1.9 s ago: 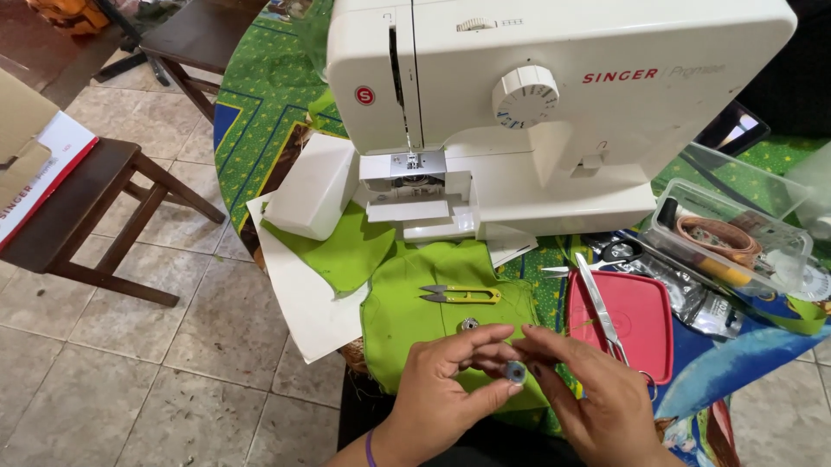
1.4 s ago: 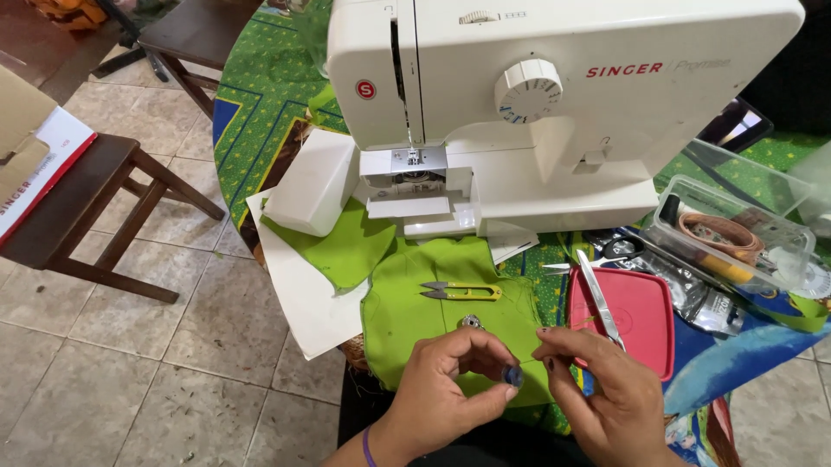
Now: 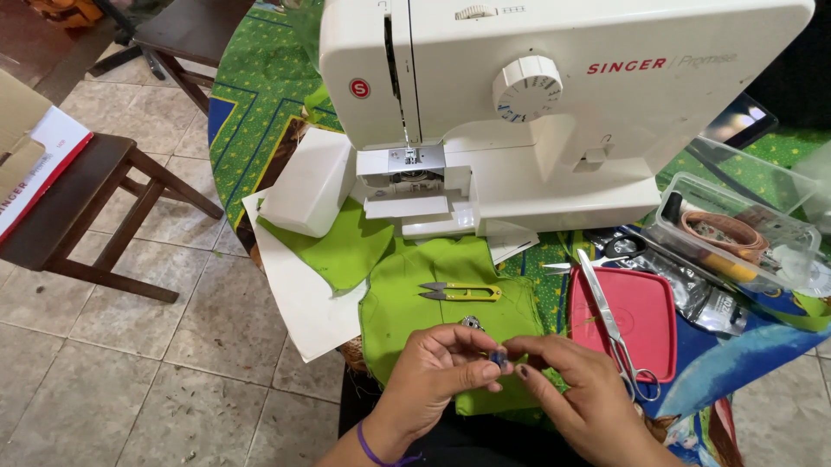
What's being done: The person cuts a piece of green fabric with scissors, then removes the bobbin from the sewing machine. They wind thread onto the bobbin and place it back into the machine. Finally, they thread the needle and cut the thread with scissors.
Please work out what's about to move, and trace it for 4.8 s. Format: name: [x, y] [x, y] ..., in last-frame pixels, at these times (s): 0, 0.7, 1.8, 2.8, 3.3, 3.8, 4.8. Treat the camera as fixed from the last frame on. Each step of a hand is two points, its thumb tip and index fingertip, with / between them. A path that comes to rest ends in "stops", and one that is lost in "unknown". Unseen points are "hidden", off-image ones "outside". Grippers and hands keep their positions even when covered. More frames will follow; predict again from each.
small thread bobbin: [499, 358] [507, 372] [515, 350] [510, 371] [510, 371] [510, 372] [516, 365]
left hand: [497, 369]/[496, 350] [511, 386]/[505, 368] [474, 307]/[466, 288] [408, 152]/[393, 159] [412, 156]/[414, 162] unknown
right hand: [521, 369]/[507, 346] [516, 359]/[509, 352] [518, 360]/[508, 339] [513, 382]/[502, 362] [513, 381]/[501, 364] [513, 381]/[503, 365] [519, 379]/[512, 353]

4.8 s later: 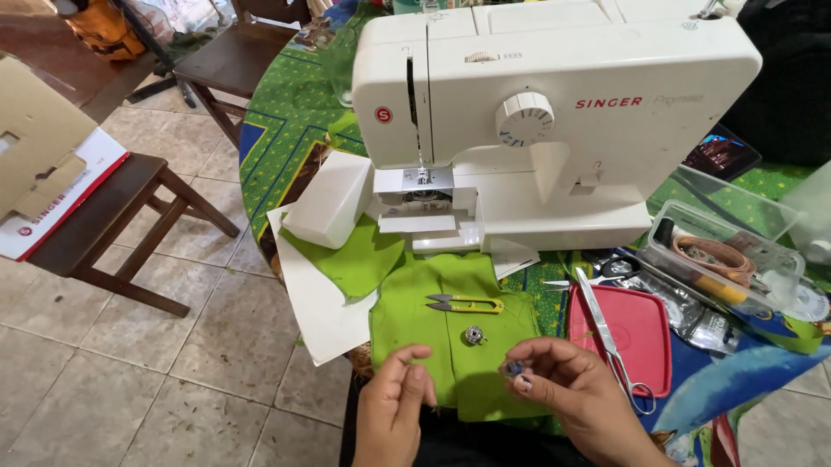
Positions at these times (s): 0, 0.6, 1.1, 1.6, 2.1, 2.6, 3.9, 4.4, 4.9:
small thread bobbin: [514, 370] [482, 376] [486, 399] [505, 381] [486, 401] [490, 412] [489, 401] [483, 406] [471, 391]
left hand: [421, 365]/[432, 352] [475, 407]/[471, 417] [469, 376]/[455, 413] [476, 395]/[462, 412] [463, 424]/[459, 423] [475, 392]/[466, 402] [485, 406]/[486, 376] [486, 421]/[481, 396] [475, 403]/[467, 384]
right hand: [517, 383]/[511, 358] [486, 392]/[478, 360] [489, 412]/[478, 381] [508, 397]/[504, 367] [490, 419]/[483, 386] [488, 432]/[487, 397] [490, 415]/[490, 386] [504, 367]/[482, 344] [506, 371]/[479, 351]

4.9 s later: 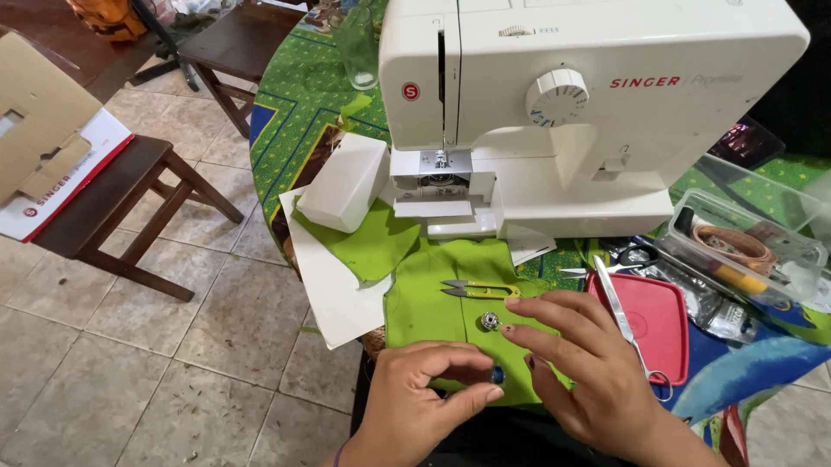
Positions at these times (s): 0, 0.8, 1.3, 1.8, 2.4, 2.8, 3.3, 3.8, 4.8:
small thread bobbin: [497, 375] [590, 203] outside outside outside outside outside stops
left hand: [502, 387]/[493, 369] [601, 259]/[600, 149] outside outside outside outside outside outside [657, 51]/[667, 43]
right hand: [534, 356]/[506, 335] [586, 209]/[594, 190] outside outside outside outside outside outside outside

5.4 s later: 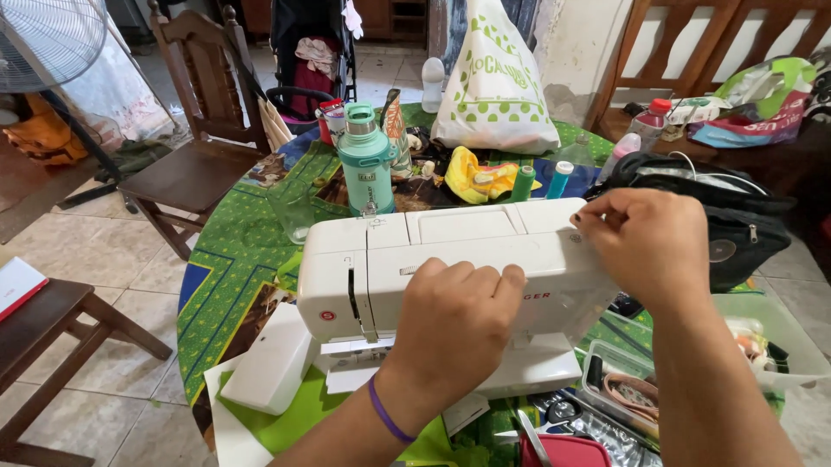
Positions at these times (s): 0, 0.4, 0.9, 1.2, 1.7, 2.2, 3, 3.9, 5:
left hand: [488, 293]/[506, 278] [474, 249]/[471, 265] [474, 251]/[469, 272] [474, 267]/[470, 278] [466, 267]/[467, 281] [467, 265]/[465, 278] [480, 298]/[476, 300] [329, 414]/[330, 411] [335, 405]/[336, 404]
right hand: [589, 217]/[587, 218] [619, 219]/[619, 220] [580, 213]/[584, 216] [592, 226]/[598, 226] [604, 226]/[607, 224] [602, 226]/[609, 226] [623, 234]/[625, 237] [607, 280]/[628, 256] [609, 279]/[627, 259]

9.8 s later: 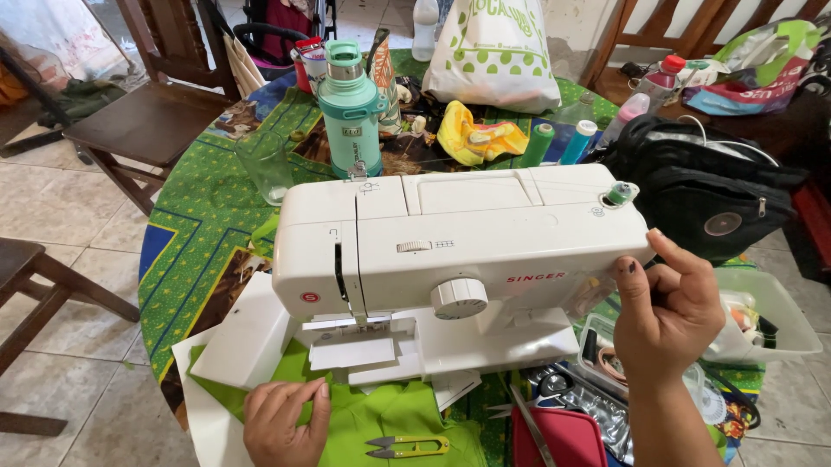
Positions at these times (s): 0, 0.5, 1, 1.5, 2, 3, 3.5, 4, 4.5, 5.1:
right hand: [630, 261]/[655, 238] [630, 260]/[655, 237] [630, 261]/[654, 238] [629, 261]/[655, 237] [629, 262]/[653, 237] [629, 261]/[653, 236] [628, 261]/[654, 235] [639, 215]/[650, 190] [625, 209]/[613, 188] [619, 201]/[606, 190]

